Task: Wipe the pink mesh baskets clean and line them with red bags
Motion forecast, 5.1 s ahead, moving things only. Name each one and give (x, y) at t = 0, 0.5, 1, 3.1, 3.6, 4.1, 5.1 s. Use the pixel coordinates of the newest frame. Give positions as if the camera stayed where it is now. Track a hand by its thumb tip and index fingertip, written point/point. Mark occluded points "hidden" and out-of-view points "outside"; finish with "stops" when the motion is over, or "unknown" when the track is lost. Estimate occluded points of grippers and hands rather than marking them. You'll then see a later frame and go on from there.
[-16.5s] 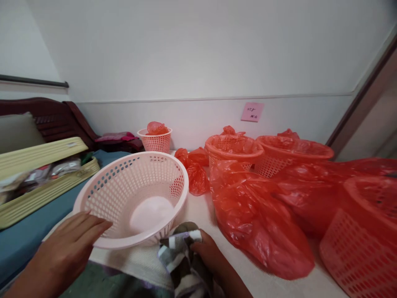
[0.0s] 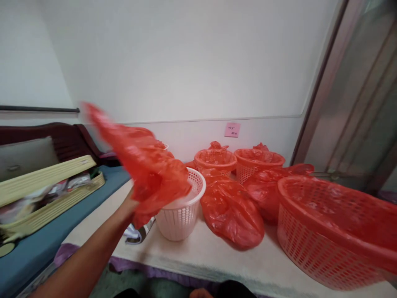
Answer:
pale pink mesh basket: (180, 211) (178, 209) (169, 206) (155, 233) (163, 218) (178, 217) (176, 206)
red plastic bag: hidden (183, 182) (185, 195) (180, 222) (178, 208) (177, 190) (178, 194)

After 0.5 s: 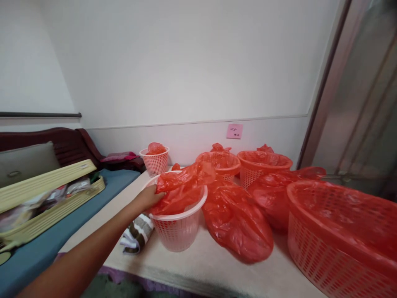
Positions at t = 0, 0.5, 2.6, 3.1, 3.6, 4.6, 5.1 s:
pale pink mesh basket: (178, 217) (168, 214) (153, 245) (162, 228) (177, 227) (175, 215) (176, 212)
red plastic bag: (183, 189) (185, 203) (179, 233) (177, 219) (176, 198) (177, 203) (183, 202)
left hand: (166, 191)/(163, 192) (153, 208)/(155, 212) unknown

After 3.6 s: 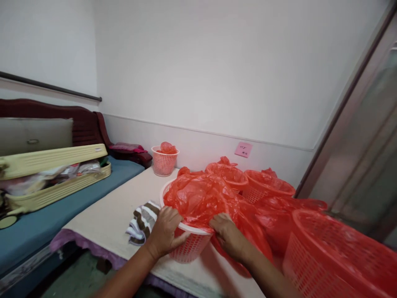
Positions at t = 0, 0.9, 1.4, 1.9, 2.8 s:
pale pink mesh basket: (191, 225) (193, 210) (196, 209) (197, 212) (193, 216)
right hand: (213, 228)/(213, 235) (212, 225)/(210, 232) (211, 225)/(209, 231) (216, 228)/(211, 232) (207, 229)/(202, 231)

